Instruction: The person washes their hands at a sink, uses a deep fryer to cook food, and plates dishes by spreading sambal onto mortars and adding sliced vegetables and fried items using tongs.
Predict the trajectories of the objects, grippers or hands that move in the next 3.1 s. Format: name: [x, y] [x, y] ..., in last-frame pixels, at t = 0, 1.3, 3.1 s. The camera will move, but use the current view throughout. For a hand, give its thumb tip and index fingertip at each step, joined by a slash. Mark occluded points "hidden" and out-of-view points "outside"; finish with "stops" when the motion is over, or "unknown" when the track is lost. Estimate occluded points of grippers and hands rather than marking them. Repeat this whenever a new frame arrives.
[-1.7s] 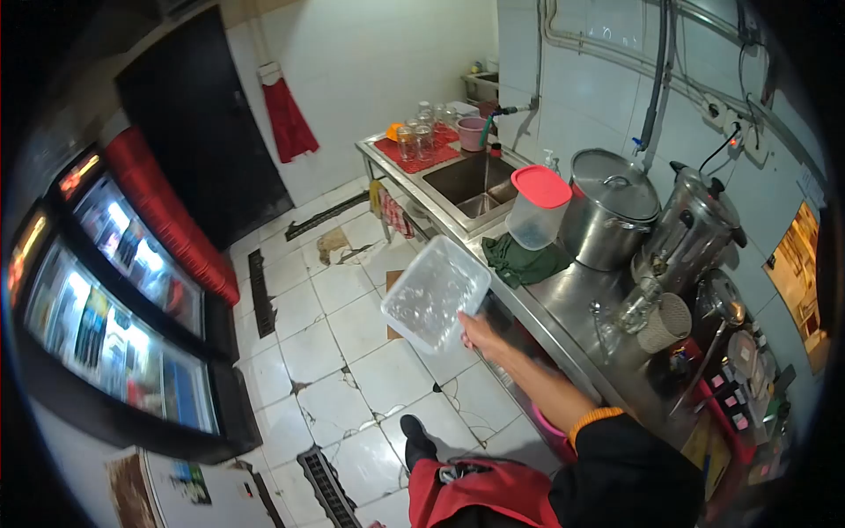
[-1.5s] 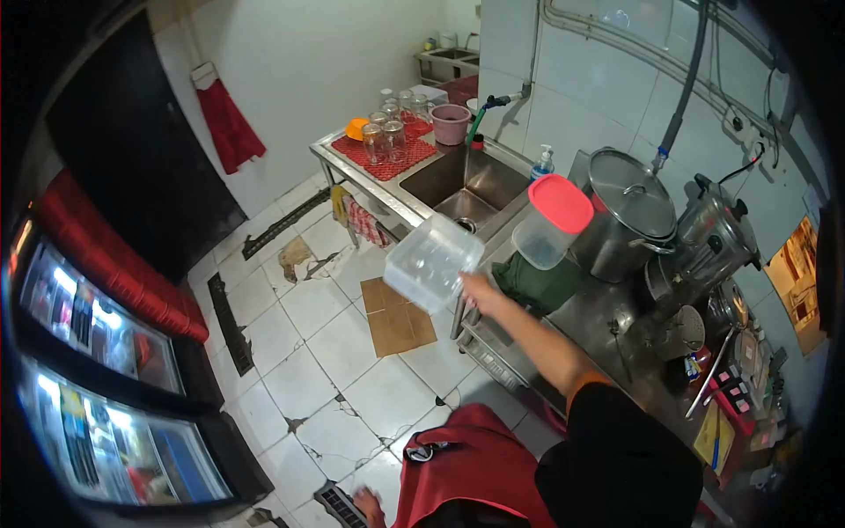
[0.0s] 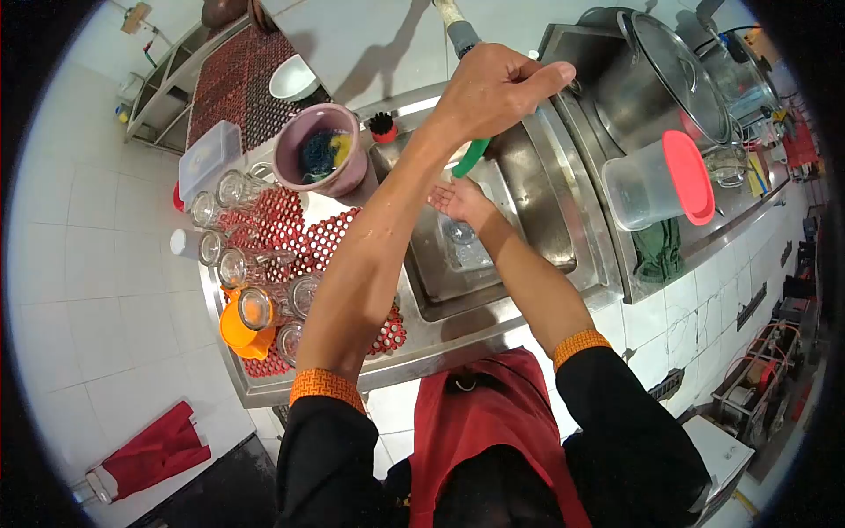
left hand: [569, 78]/[543, 99] [513, 89]/[513, 58] [692, 247]/[698, 251]
right hand: [449, 171]/[434, 180] [443, 161]/[440, 175] [775, 308]/[778, 291]

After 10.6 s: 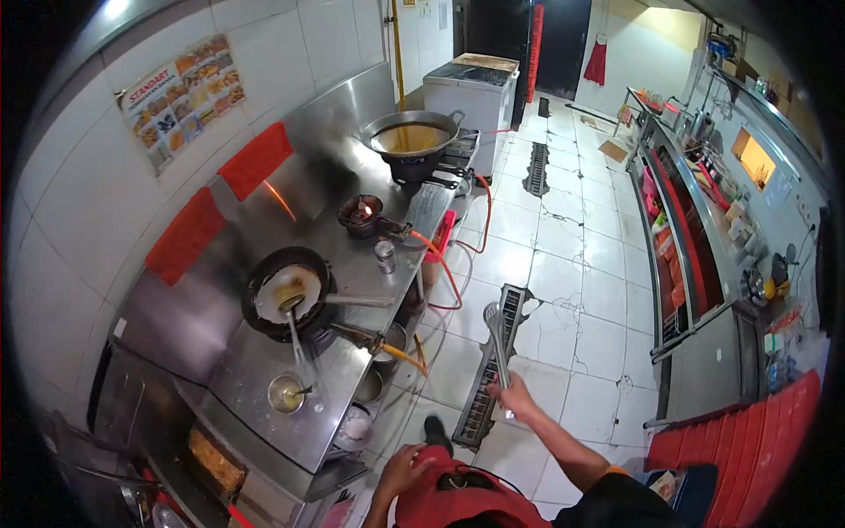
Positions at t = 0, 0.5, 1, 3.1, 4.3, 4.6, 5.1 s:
metal tongs: [500, 356] [523, 211] [472, 140] hidden hidden hidden hidden
perforated metal skimmer: hidden hidden hidden [177, 527] [209, 438] [196, 471] [217, 464]
left hand: [433, 462]/[424, 447] [423, 386]/[428, 391] [488, 315]/[488, 323] outside outside outside outside
right hand: [492, 389]/[494, 383] [531, 229]/[534, 222] [485, 145]/[479, 139] outside [224, 461]/[225, 460] [199, 489]/[210, 496] [224, 478]/[228, 473]

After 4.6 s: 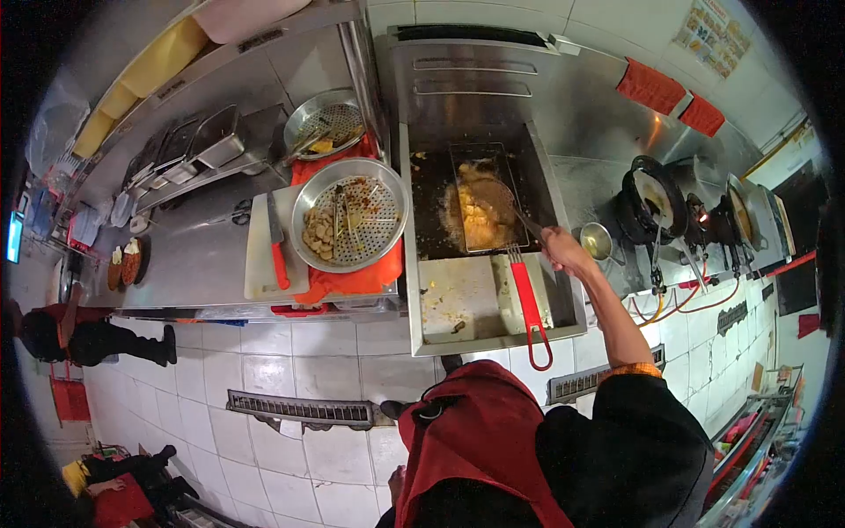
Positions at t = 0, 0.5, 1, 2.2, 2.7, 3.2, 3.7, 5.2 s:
perforated metal skimmer: [495, 201] [501, 215] [490, 188] [490, 175] [486, 209] hidden hidden [492, 208]
left hand: [397, 467]/[402, 463] [373, 461]/[378, 457] [382, 456]/[386, 453] [385, 458]/[392, 456] [401, 469]/[407, 467] unknown
right hand: [542, 229]/[545, 247] [554, 246]/[548, 244] [524, 220]/[526, 216] [520, 207]/[520, 189] [538, 222]/[530, 207] unknown

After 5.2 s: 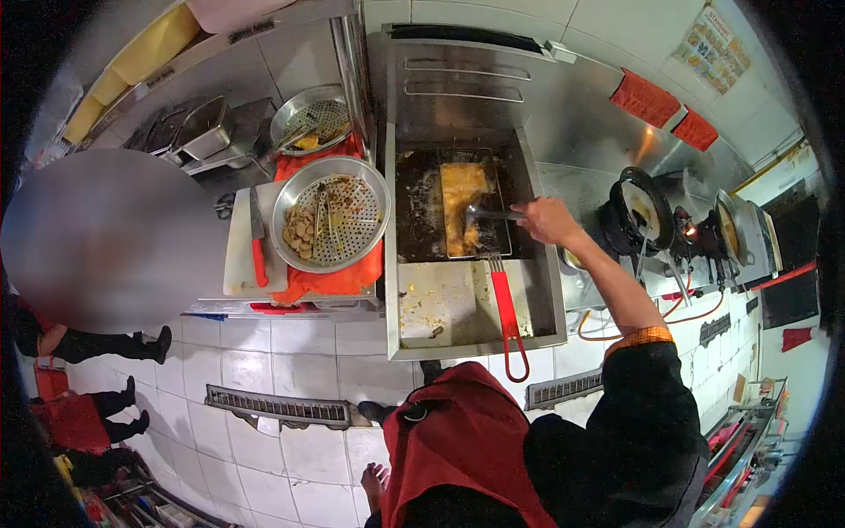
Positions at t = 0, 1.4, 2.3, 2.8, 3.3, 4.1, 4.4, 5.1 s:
perforated metal skimmer: [475, 214] [470, 205] [470, 169] [474, 188] [476, 193] hidden hidden [475, 176]
right hand: [525, 224]/[516, 210] [532, 229]/[526, 215] [515, 189]/[513, 175] [513, 196]/[509, 185] [515, 199]/[509, 186] [510, 180]/[506, 167] [504, 177]/[502, 166] [511, 182]/[509, 174]

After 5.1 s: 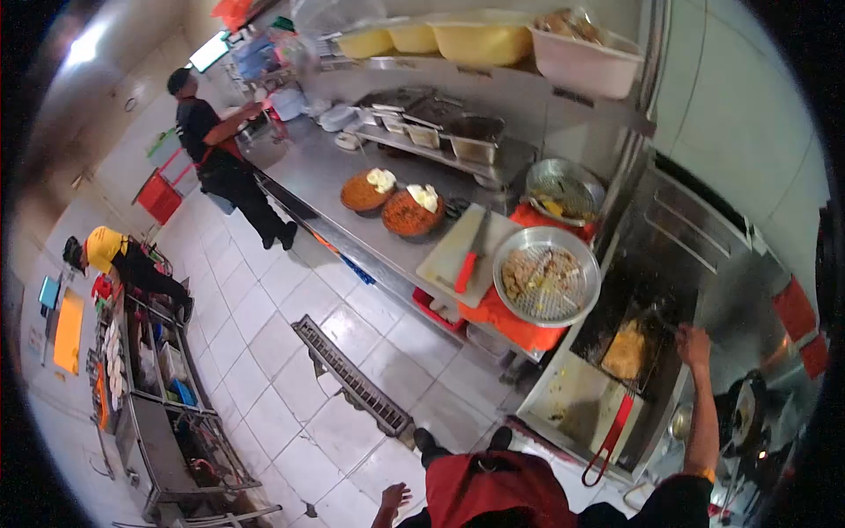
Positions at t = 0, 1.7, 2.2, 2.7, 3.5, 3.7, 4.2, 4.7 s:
perforated metal skimmer: [654, 314] [553, 266] [553, 266] [553, 266] [553, 266] [553, 266] [553, 266] hidden
round stone mortar plate: hidden hidden hidden hidden [339, 162] [335, 171] [332, 152] [379, 178]
left hand: [401, 484]/[406, 485] [314, 373]/[319, 374] [300, 211]/[305, 211] [383, 153]/[383, 151] [321, 171]/[323, 175] [312, 180]/[317, 185] [308, 152]/[316, 158] [349, 172]/[357, 176]
right hand: [680, 335]/[681, 328] [514, 329]/[550, 327] [416, 200]/[433, 192] [376, 210]/[392, 214] [362, 179]/[376, 182] [363, 181]/[368, 180] [448, 121]/[454, 119] [477, 133]/[481, 134]

